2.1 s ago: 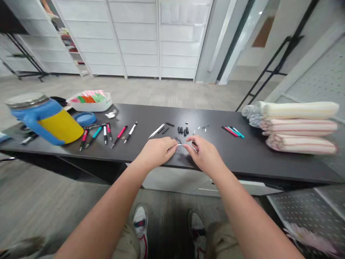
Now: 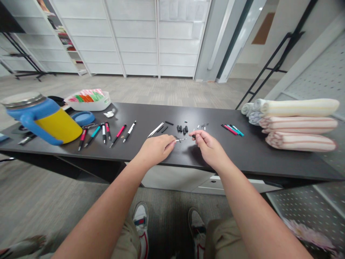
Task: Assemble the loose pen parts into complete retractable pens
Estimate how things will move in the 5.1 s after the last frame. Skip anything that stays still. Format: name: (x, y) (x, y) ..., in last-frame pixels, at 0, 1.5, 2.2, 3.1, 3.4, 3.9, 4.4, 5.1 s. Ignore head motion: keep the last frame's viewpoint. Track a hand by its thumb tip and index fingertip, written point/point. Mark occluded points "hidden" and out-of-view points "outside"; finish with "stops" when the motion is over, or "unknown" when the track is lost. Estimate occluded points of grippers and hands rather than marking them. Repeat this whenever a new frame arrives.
black pen grip section: (194, 136) (183, 145) stops
left hand: (174, 143)/(174, 144) (179, 149)/(179, 148) (177, 149)/(180, 146) (179, 150)/(180, 147) (177, 147)/(179, 145) stops
right hand: (196, 135)/(189, 136) (185, 145)/(188, 143) (184, 148)/(183, 147) (183, 147)/(184, 149) (184, 148)/(184, 143) (185, 146)/(184, 151) (185, 148)/(184, 148) (183, 148)/(183, 148)

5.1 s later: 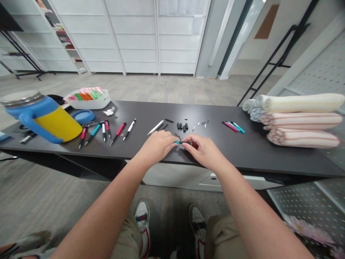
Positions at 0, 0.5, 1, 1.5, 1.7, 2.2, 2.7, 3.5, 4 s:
teal pen barrel: (177, 142) (177, 143) (177, 143) (177, 144) (177, 144) (181, 125) (154, 131) (151, 133) (149, 134)
black pen grip section: (183, 142) (182, 143) (183, 143) (184, 144) (183, 145) (175, 146) (166, 148) stops
small silver pen tip: hidden hidden hidden hidden hidden hidden hidden (206, 123) (198, 138)
left hand: (176, 145)/(179, 142) (176, 145)/(179, 143) (176, 145)/(179, 142) (177, 145)/(179, 143) (178, 146)/(180, 144) (172, 127)/(169, 119) (148, 120)/(153, 138) (146, 121)/(149, 141) (142, 122)/(149, 141)
right hand: (183, 145)/(183, 145) (183, 143)/(184, 148) (183, 143)/(184, 150) (182, 147)/(182, 147) (183, 145)/(183, 149) (190, 134)/(189, 138) (202, 130)/(202, 132) (208, 121)/(207, 123) (197, 135)/(197, 136)

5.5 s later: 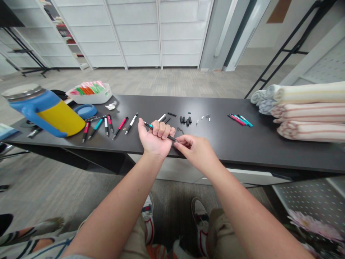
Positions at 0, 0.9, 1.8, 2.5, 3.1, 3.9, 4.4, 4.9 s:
teal pen barrel: (151, 127) (151, 127) (150, 124) (142, 121) (141, 120) (149, 114) (138, 114) hidden
black pen grip section: (171, 138) (171, 138) (171, 140) (169, 148) (165, 141) (160, 132) hidden hidden
small silver pen tip: (176, 141) (176, 141) (175, 142) (172, 149) (169, 144) (163, 136) hidden hidden
left hand: (140, 118)/(154, 135) (140, 118)/(153, 135) (139, 114)/(151, 134) (128, 108)/(144, 136) (132, 108)/(142, 132) (141, 101)/(152, 116) (138, 119)/(140, 113) (147, 121)/(149, 119)
right hand: (176, 145)/(174, 144) (177, 142)/(178, 145) (175, 143)/(175, 152) (173, 147)/(176, 164) (168, 148)/(173, 158) (175, 142)/(174, 142) (234, 124)/(239, 120) (236, 125)/(242, 122)

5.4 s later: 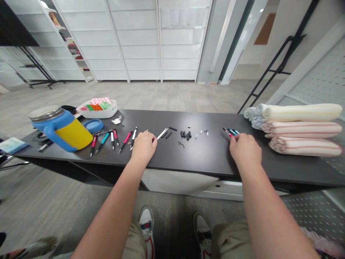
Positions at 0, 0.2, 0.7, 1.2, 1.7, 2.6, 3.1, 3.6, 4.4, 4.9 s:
pink pen barrel: (230, 135) (219, 131) (187, 137) (189, 142) (186, 144) (180, 142) (181, 142) (182, 145) stops
white ink refill: (161, 134) (162, 134) (170, 128) (189, 136) (190, 142) (200, 134) (201, 133) (192, 137) (197, 139) (195, 139)
left hand: (156, 139)/(156, 141) (156, 139)/(155, 141) (161, 133)/(160, 135) (176, 143)/(180, 142) (184, 152)/(186, 138) (179, 144)/(181, 143) (179, 145)/(181, 144) (182, 149)/(182, 146) stops
right hand: (232, 139)/(235, 140) (221, 136)/(222, 135) (190, 142)/(191, 143) (188, 145)/(185, 133) (187, 147)/(181, 143) (198, 138)/(195, 136) (198, 140)/(195, 137) (188, 146)/(186, 144) (200, 135)/(190, 140) (193, 138)/(185, 141)

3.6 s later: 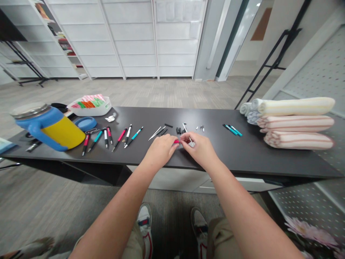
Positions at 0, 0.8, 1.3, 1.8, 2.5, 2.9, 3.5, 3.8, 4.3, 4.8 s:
pink pen barrel: (176, 142) (173, 140) (173, 142) (173, 141) (176, 139) (168, 133) (151, 132) (156, 133) (161, 133) (164, 136)
white ink refill: (188, 133) (191, 135) (190, 135) (191, 135) (188, 138) (171, 130) (152, 122) (163, 127) (167, 130) (170, 131)
left hand: (177, 145)/(177, 143) (173, 142)/(177, 141) (176, 143)/(178, 144) (178, 144)/(178, 143) (179, 145)/(180, 146) (171, 134)/(174, 138) (159, 127)/(158, 135) (161, 134)/(160, 136) (165, 134)/(163, 137) (174, 136)/(170, 138)
right hand: (183, 142)/(181, 140) (194, 131)/(185, 136) (187, 134)/(180, 138) (188, 134)/(183, 136) (180, 141)/(173, 138) (183, 137)/(180, 131) (182, 141)/(182, 132) (183, 140)/(184, 134) (183, 139)/(182, 132) (180, 140)/(178, 140)

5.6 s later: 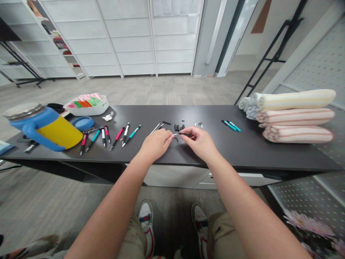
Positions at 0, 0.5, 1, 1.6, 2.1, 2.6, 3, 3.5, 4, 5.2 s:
black pen grip section: (183, 134) (179, 138) (179, 139) (179, 140) (178, 140) (178, 141) (180, 141) (178, 140) (177, 141) (176, 135)
right hand: (181, 136)/(180, 133) (178, 139)/(176, 140) (177, 139)/(181, 148) (179, 140)/(177, 143) (178, 143)/(179, 141) (177, 141)/(179, 147) (176, 142)/(178, 143) (176, 142)/(178, 143) (178, 142)/(179, 146) (187, 134)/(190, 128)

